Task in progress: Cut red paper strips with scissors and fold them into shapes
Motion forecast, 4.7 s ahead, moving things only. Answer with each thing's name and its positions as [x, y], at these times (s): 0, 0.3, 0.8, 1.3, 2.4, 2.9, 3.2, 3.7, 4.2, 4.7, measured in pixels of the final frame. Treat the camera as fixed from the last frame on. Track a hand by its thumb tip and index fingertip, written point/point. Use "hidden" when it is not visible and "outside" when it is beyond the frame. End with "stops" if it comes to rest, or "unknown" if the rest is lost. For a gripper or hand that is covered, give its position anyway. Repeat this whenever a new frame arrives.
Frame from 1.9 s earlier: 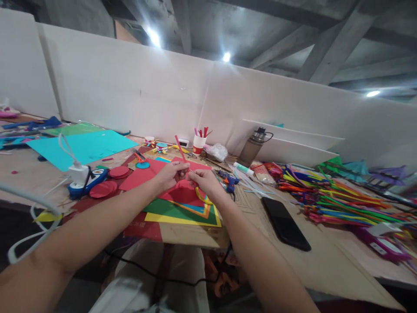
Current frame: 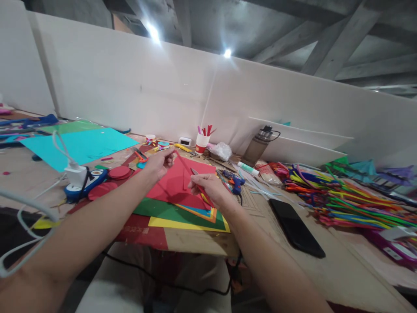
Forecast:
red paper strip: [184, 163] [198, 179] [175, 157] [187, 164] [170, 184] [166, 189] [167, 193] stops
left hand: [175, 147]/[173, 151] [192, 156]/[192, 167] [179, 152]/[177, 153] [186, 157]/[182, 159] [171, 154]/[168, 157] [171, 161]/[170, 164] [168, 163]/[167, 163] [177, 161]/[177, 161] [181, 164]/[182, 165] [187, 169]/[189, 170]
right hand: [190, 175]/[190, 186] [195, 170]/[194, 180] [191, 175]/[191, 185] [196, 165]/[194, 177] [193, 175]/[192, 183] [180, 174]/[183, 173] [187, 183]/[187, 178] stops

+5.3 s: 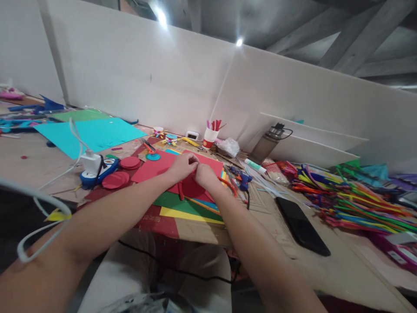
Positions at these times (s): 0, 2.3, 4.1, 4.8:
left hand: [196, 164]/[199, 164] [192, 158]/[191, 160] [189, 149]/[188, 149] [190, 151]/[189, 151]

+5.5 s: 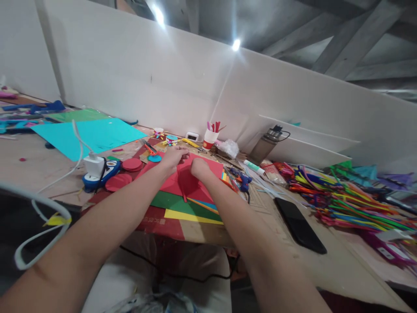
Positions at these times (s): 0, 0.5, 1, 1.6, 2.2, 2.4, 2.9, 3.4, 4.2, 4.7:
red paper strip: [190, 158] [196, 157] [198, 157] [200, 157] [202, 157] [202, 156] [205, 155] [213, 172] [211, 171] [210, 169]
left hand: [189, 151]/[189, 151] [195, 151]/[192, 156] [200, 151]/[195, 148] [202, 152]/[195, 152] [200, 150]/[197, 152] [203, 149]/[200, 147] [205, 151]/[199, 153] [203, 147]/[200, 151] stops
right hand: [185, 164]/[187, 159] [199, 159]/[196, 158] [198, 161]/[200, 165] [201, 159]/[201, 164] [202, 162]/[201, 159] [205, 158]/[204, 157] [208, 155]/[208, 157] [206, 156]/[206, 158] [205, 159]/[207, 160] [206, 158]/[209, 161]

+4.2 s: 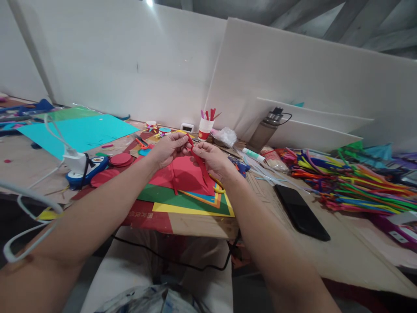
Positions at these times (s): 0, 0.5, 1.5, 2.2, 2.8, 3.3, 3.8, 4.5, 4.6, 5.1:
red paper strip: [201, 161] [199, 159] [196, 150] [194, 156] [195, 156] [195, 153] [197, 153] stops
left hand: [191, 136]/[188, 141] [189, 135]/[185, 141] [194, 145]/[196, 144] [191, 154]/[196, 153] [191, 156]/[195, 151] [190, 154]/[192, 151] [190, 154]/[192, 150] [192, 154]/[193, 151] [192, 154]/[193, 152] [193, 154]/[192, 156]
right hand: [192, 148]/[196, 150] [193, 148]/[198, 150] [196, 147]/[195, 148] [193, 155]/[191, 157] stops

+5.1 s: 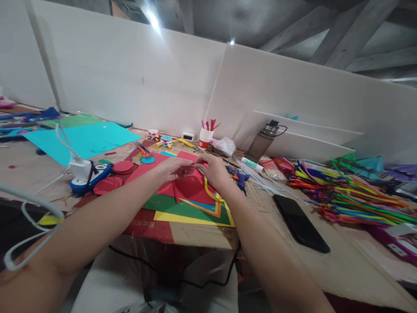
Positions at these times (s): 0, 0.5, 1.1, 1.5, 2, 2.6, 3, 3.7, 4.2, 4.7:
red paper strip: [199, 164] [200, 162] [196, 164] [196, 163] [198, 163] [197, 164] [198, 162] [197, 156] stops
left hand: [195, 162]/[194, 164] [193, 165]/[193, 162] [195, 165]/[193, 164] [197, 162]/[194, 162] [194, 162]/[193, 162] [190, 162]/[189, 161] [193, 159]/[191, 159] [199, 154]/[195, 157] [197, 152]/[193, 157] [197, 152]/[194, 156]

